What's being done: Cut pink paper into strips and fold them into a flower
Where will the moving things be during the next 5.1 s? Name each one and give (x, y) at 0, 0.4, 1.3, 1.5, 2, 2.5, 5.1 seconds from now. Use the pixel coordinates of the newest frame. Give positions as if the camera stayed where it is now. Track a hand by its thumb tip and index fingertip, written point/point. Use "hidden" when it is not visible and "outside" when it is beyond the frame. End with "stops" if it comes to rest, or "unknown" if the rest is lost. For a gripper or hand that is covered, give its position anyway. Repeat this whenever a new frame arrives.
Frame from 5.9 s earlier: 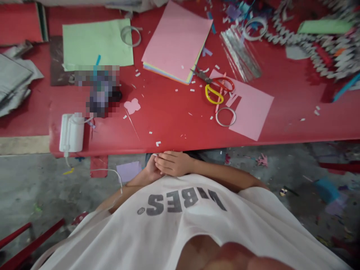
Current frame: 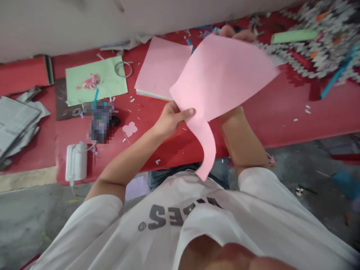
pink paper sheet: (222, 79) (149, 77) (121, 35) (129, 31) (156, 60) (168, 65) (135, 84)
scissors with yellow and red handles: hidden (188, 91) (191, 99) (181, 106) (178, 118) (177, 120) (181, 105)
left hand: (193, 108)/(193, 106) (138, 93)/(134, 100) (107, 74)/(111, 75) (113, 75)/(117, 75) (137, 92)/(137, 92) (146, 94)/(143, 97) (128, 86)/(137, 92)

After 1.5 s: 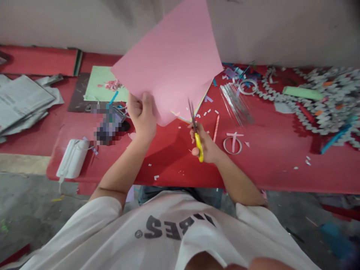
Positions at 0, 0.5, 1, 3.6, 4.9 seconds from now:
pink paper sheet: (172, 64) (186, 89) (195, 95) (160, 103) hidden
scissors with yellow and red handles: (196, 131) (188, 140) (187, 141) (196, 131) hidden
left hand: (144, 94)/(146, 92) (160, 112)/(158, 109) (167, 114)/(162, 114) (153, 104)/(158, 109) (180, 118)/(175, 109)
right hand: (190, 155)/(187, 129) (183, 154)/(179, 137) (181, 155)/(180, 143) (188, 140)/(189, 137) unknown

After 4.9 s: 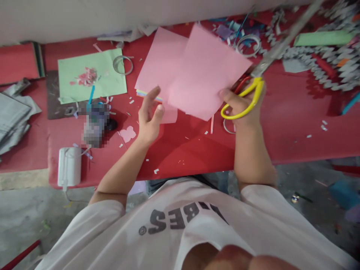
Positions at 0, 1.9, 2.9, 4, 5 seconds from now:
pink paper sheet: hidden (190, 105) (187, 106) (188, 110) (182, 123)
scissors with yellow and red handles: hidden (224, 89) (217, 101) (220, 100) (210, 102)
left hand: (165, 105)/(158, 94) (182, 125)/(173, 98) (175, 116)/(174, 108) (174, 117)/(176, 109) (178, 116)/(179, 112)

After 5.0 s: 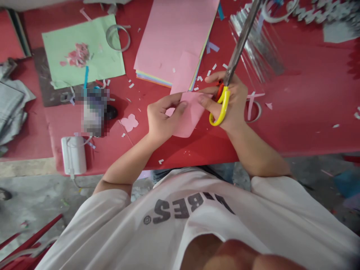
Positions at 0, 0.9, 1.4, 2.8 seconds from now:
pink paper sheet: (190, 111) (188, 111) (188, 111) (181, 116)
scissors with yellow and red handles: (227, 83) (231, 80) (232, 81) (202, 95)
left hand: (185, 102)/(186, 97) (181, 95)/(179, 91) (183, 97)/(178, 93) (172, 88)/(169, 94)
right hand: (194, 99)/(206, 85) (201, 91)/(211, 81) (198, 94)/(214, 79) (182, 113)/(190, 97)

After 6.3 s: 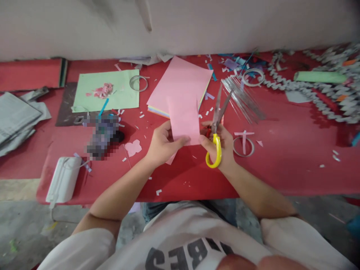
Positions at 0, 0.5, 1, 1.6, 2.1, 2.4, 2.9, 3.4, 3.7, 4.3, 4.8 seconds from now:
pink paper sheet: (184, 120) (188, 137) (191, 133) (197, 132) (203, 134) (205, 136) (197, 136) (207, 150) (194, 138) (189, 138) (188, 138)
scissors with yellow and red handles: (215, 130) hidden hidden (226, 121) (227, 120) (223, 122) (221, 123) (219, 123) (221, 123) (226, 130) (222, 133)
left hand: (192, 140)/(185, 129) (187, 127)/(179, 134) (192, 134)/(184, 134) (195, 136)/(188, 133) (192, 135)/(190, 131) (192, 136)/(189, 136) (197, 137)/(189, 134) (199, 152)/(200, 149) (195, 138)/(181, 134) (199, 141)/(189, 137) (198, 138)/(188, 146)

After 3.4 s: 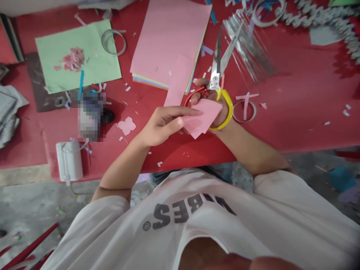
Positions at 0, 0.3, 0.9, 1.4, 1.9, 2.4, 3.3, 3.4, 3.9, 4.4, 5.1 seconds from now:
pink paper sheet: (201, 118) (187, 107) (181, 107) (179, 107) (187, 99) (181, 88) (190, 82) (191, 83) (190, 91) (194, 83) (188, 89)
scissors with yellow and red handles: (215, 84) (218, 82) (223, 91) (218, 95) (227, 84) (214, 93) (220, 89) (218, 91) (213, 99) (222, 91) (216, 94)
left hand: (190, 120)/(193, 118) (187, 106)/(173, 104) (192, 109)/(182, 107) (191, 106)/(181, 117) (195, 111)/(183, 111) (186, 99)/(178, 106) (181, 97)/(173, 101) (178, 95)/(172, 101) (173, 106)/(168, 102) (177, 108)/(178, 107) (172, 100)/(175, 92)
right hand: (204, 94)/(197, 89) (203, 86)/(201, 82) (189, 106)/(203, 88) (189, 106)/(201, 94) (196, 95)/(210, 86) (185, 104)/(198, 94) (190, 97)/(204, 91) (187, 100)/(201, 93) (182, 113)/(198, 101) (190, 104)/(207, 93) (183, 111)/(203, 96)

